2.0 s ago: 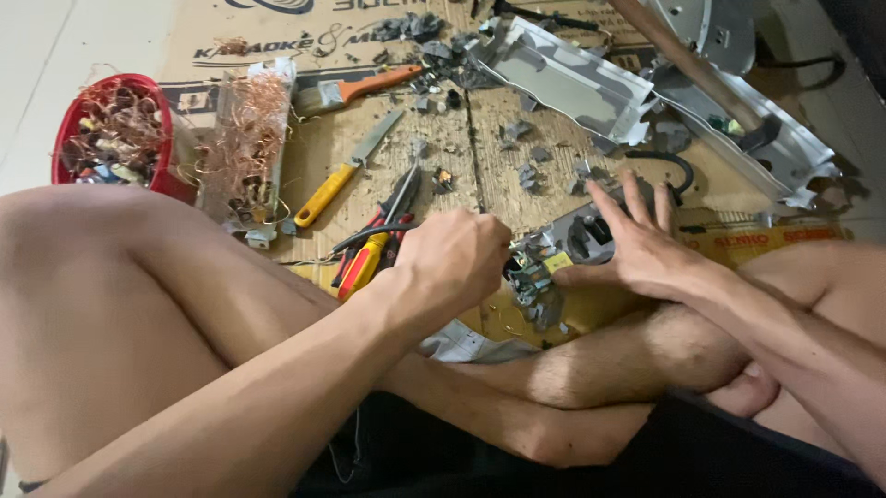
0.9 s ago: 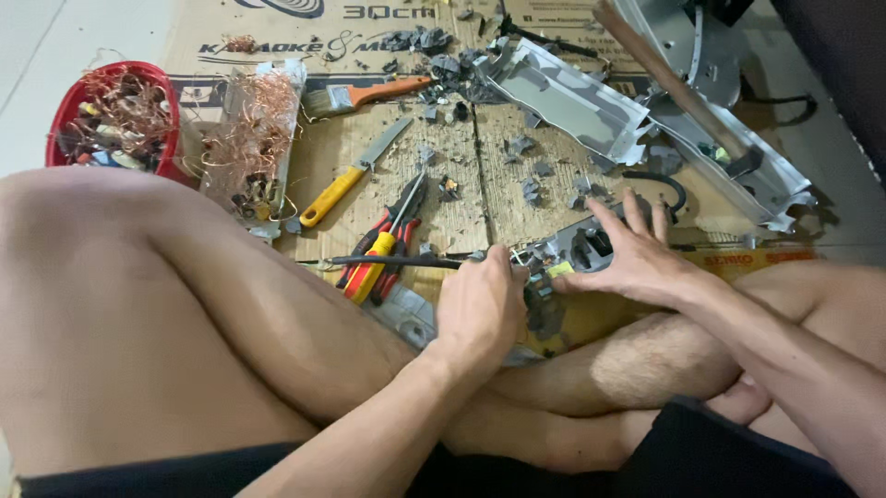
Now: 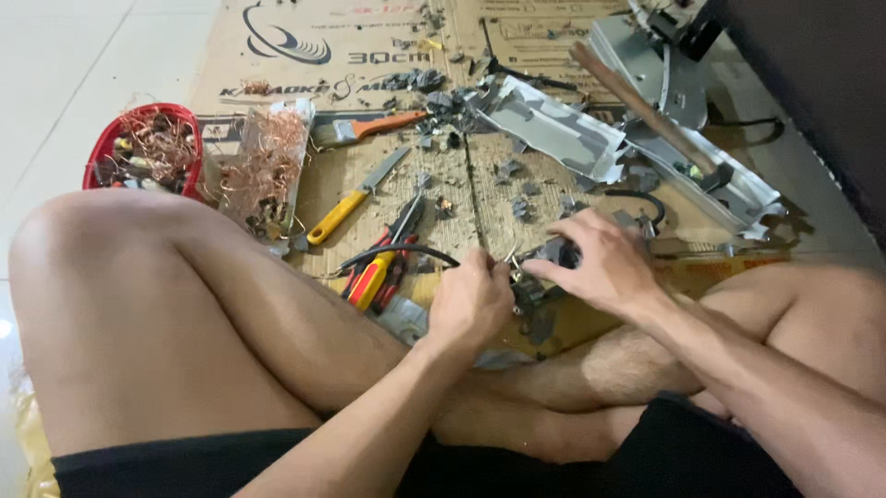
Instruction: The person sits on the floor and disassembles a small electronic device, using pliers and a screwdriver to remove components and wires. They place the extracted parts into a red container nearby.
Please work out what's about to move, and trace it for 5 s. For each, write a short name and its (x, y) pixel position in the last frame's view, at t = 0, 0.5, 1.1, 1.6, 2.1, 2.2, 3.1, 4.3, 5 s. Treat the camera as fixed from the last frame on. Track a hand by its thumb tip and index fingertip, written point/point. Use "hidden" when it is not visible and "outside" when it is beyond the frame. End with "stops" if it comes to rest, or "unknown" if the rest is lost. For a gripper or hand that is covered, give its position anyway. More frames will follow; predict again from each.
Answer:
gray electronic device with circuit board and black cables: (568, 255) (585, 250) (577, 265) (557, 249) stops
small amber-handled screwdriver: (508, 260) (509, 260) (503, 261) (483, 256) (487, 254) (485, 257) (471, 270) stops
left hand: (501, 265)/(492, 276) (503, 270)/(493, 279) (506, 270)/(495, 277) (490, 272)/(485, 276) (478, 261)/(481, 270) (473, 262)/(472, 271) (459, 265)/(464, 273) (470, 278)/(469, 293) (474, 282)/(474, 297)
right hand: (526, 265)/(548, 238) (528, 267)/(537, 258) (568, 310)/(546, 229) (534, 279)/(555, 226) (518, 279)/(557, 225) (513, 280)/(554, 224) (529, 281)/(550, 229) (520, 267)/(552, 223) (518, 274)/(551, 225)

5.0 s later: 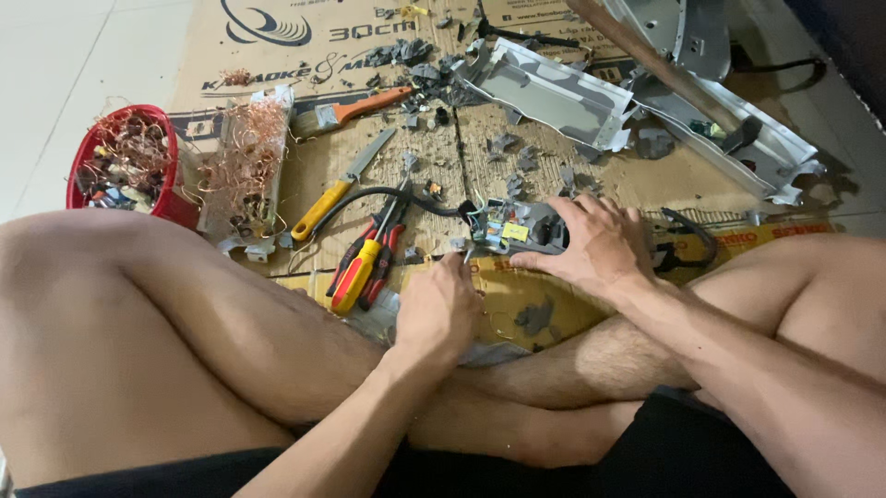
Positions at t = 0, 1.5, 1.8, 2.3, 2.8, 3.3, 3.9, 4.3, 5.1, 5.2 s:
gray electronic device with circuit board and black cables: (551, 230) (555, 230) (563, 214) (569, 212) (559, 218) (550, 224) (547, 227) (564, 209) (552, 234) (556, 235)
small amber-handled screwdriver: (467, 257) hidden hidden (468, 207) (467, 234) (449, 227) (448, 234) (437, 231) (445, 225) (445, 226)
left hand: (464, 271)/(467, 286) (462, 297)/(459, 272) (469, 293)/(461, 276) (509, 204)/(487, 214) (500, 229)/(489, 231) (485, 238)/(476, 238) (481, 246)/(478, 248) (480, 245)/(468, 246) (492, 204)/(473, 217) (492, 209)/(472, 224)
right hand: (511, 260)/(548, 204) (519, 254)/(555, 205) (530, 238)/(564, 198) (542, 226)/(561, 198) (529, 231)/(559, 211) (518, 239)/(550, 215) (514, 244)/(547, 213) (534, 207)/(562, 202) (532, 201)/(557, 244) (533, 197)/(559, 236)

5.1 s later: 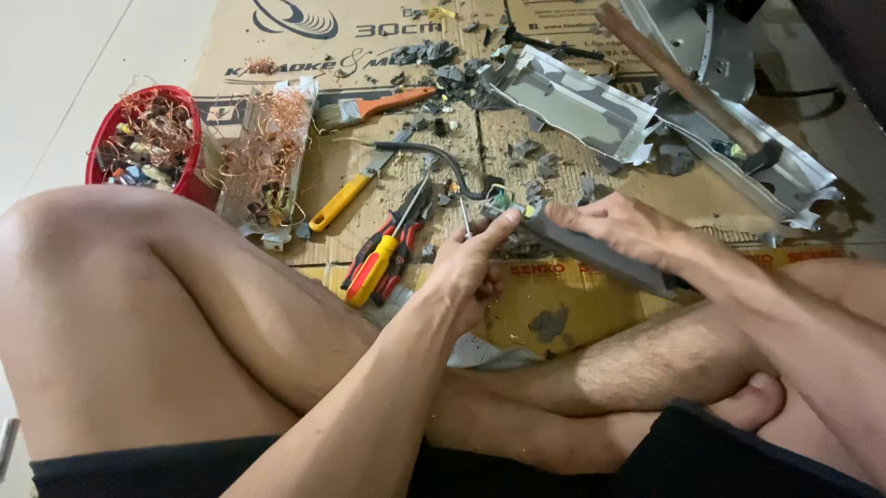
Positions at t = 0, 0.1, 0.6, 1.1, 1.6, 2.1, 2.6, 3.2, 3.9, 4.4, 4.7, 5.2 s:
gray electronic device with circuit board and black cables: (574, 242) (578, 243) (580, 237) (569, 234) (574, 240) (578, 236) (579, 236) (583, 233) (589, 219) (593, 220) (593, 219) (604, 212)
small amber-handled screwdriver: (467, 225) (467, 227) (475, 215) (483, 233) (491, 253) hidden hidden hidden (509, 298) stops
yellow and red screwdriver: (381, 253) (381, 253) (381, 253) (381, 253) (381, 253) (381, 253) (381, 253) (381, 253) (378, 273) (375, 288) (401, 253) (341, 212)
red and black pliers: (400, 230) (400, 230) (400, 230) (400, 230) (400, 230) (400, 230) (400, 230) (400, 230) (400, 230) (400, 230) (400, 230) (416, 220)
left hand: (518, 208)/(495, 220) (517, 213)/(493, 227) (506, 202)/(495, 218) (473, 239)/(471, 239) (483, 258)/(490, 260) (487, 241)/(488, 246) (507, 276)/(501, 284) (488, 301)/(487, 254) (405, 249)/(389, 243) (390, 243)/(378, 244) (393, 251)/(387, 253) (424, 267)/(390, 233)
right hand: (556, 208)/(576, 253) (558, 204)/(579, 245) (546, 198)/(579, 253) (538, 256)/(572, 216) (538, 270)/(581, 219) (535, 268)/(577, 217) (540, 272)/(577, 220) (541, 259)/(580, 212) (543, 237)/(595, 204) (547, 236)/(598, 206) (550, 236)/(601, 207) (556, 225)/(610, 202)

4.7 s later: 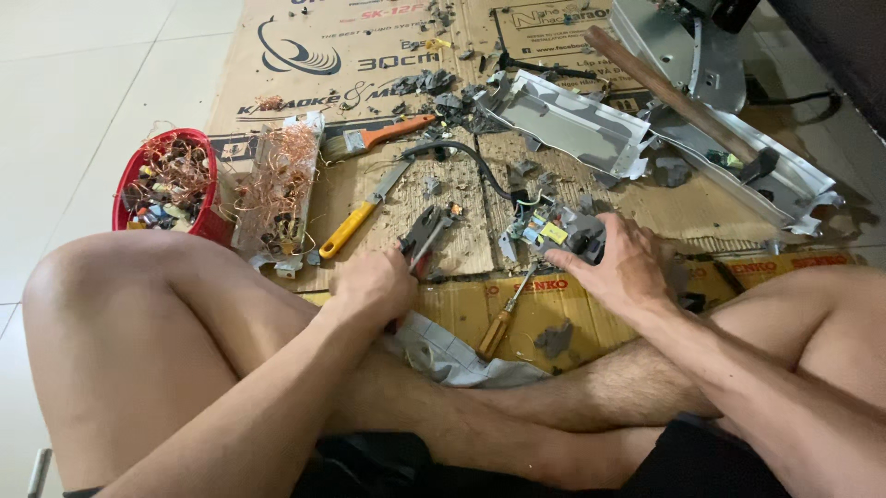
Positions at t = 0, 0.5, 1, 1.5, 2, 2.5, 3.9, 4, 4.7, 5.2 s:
gray electronic device with circuit board and black cables: (584, 238) (593, 232) (598, 231) (600, 231) (596, 233) (582, 248) (576, 266) stops
yellow and red screwdriver: (403, 278) (345, 241) (356, 255) stops
red and black pliers: (415, 243) (418, 245) (437, 238) (494, 272) (496, 264) (466, 256) (495, 285) (500, 293) (422, 249) (374, 253)
broken gray component chunk: hidden hidden hidden hidden hidden hidden (550, 247) (538, 274) (555, 270) (421, 247)
left hand: (397, 276)/(391, 278) (429, 289)/(394, 257) (423, 254)/(409, 269) (508, 282)/(493, 288) (507, 283)/(499, 293) (446, 257)/(429, 254) (485, 297)/(474, 286) (486, 295)/(481, 275) (436, 261)/(409, 255) (421, 228)/(436, 236)
right hand: (547, 254)/(597, 224) (552, 244)/(605, 218) (552, 246)/(611, 215) (551, 243)/(617, 209) (554, 251)/(611, 213) (549, 267)/(587, 229) (605, 201)/(579, 223) (603, 225)/(556, 249) (567, 271)/(561, 251) (425, 254)/(417, 242)

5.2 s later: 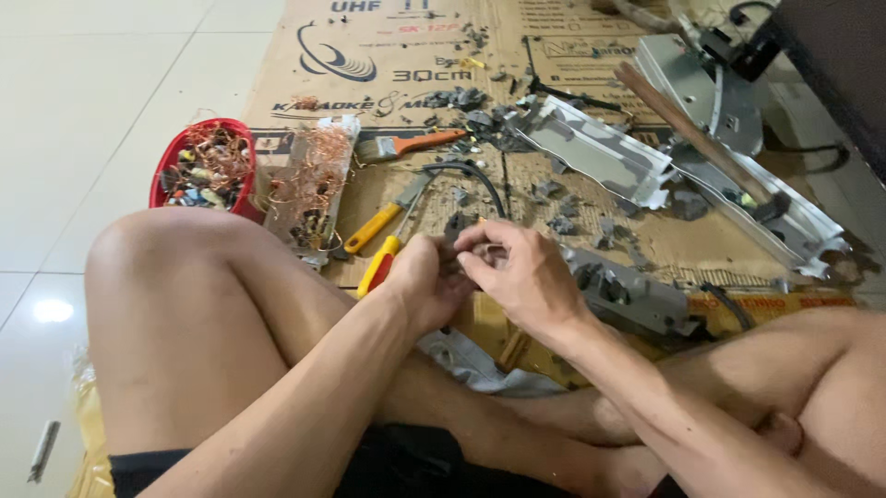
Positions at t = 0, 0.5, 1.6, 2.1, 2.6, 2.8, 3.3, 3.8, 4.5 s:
gray electronic device with circuit board and black cables: (609, 288) (581, 282) (587, 271) (592, 270) stops
small amber-handled screwdriver: (516, 346) (516, 346) (516, 346) (516, 346) (516, 346) (528, 314) (509, 279) hidden hidden
yellow and red screwdriver: (385, 256) (385, 256) (385, 256) (390, 228) (470, 263) (484, 265) (516, 236) stops
left hand: (451, 237)/(465, 246) (273, 157)/(311, 184) (443, 289)/(438, 271) (395, 247)/(377, 248) (554, 325)/(518, 323) (524, 347)/(503, 323) (496, 293)/(484, 294) (501, 275)/(498, 287) (523, 282)/(523, 282)
right hand: (463, 260)/(455, 249) (571, 261)/(581, 246) (554, 301)/(583, 242) (554, 290)/(593, 243) (550, 299)/(591, 246) (547, 292)/(591, 245) (545, 287)/(590, 245) stops

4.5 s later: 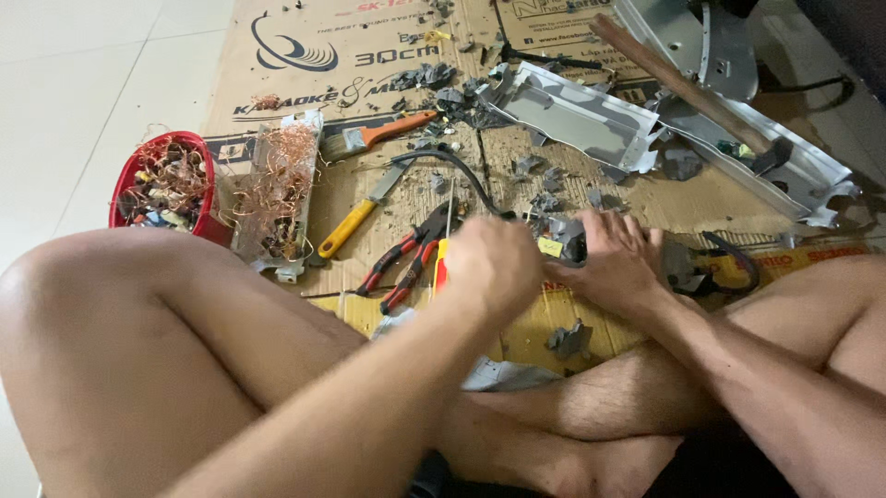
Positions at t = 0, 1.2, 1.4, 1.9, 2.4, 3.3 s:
left hand: (511, 266)/(512, 266) (488, 286)/(484, 291) (496, 259)/(502, 262) (507, 244)/(490, 259) (483, 243)/(479, 250) (501, 296)/(504, 261)

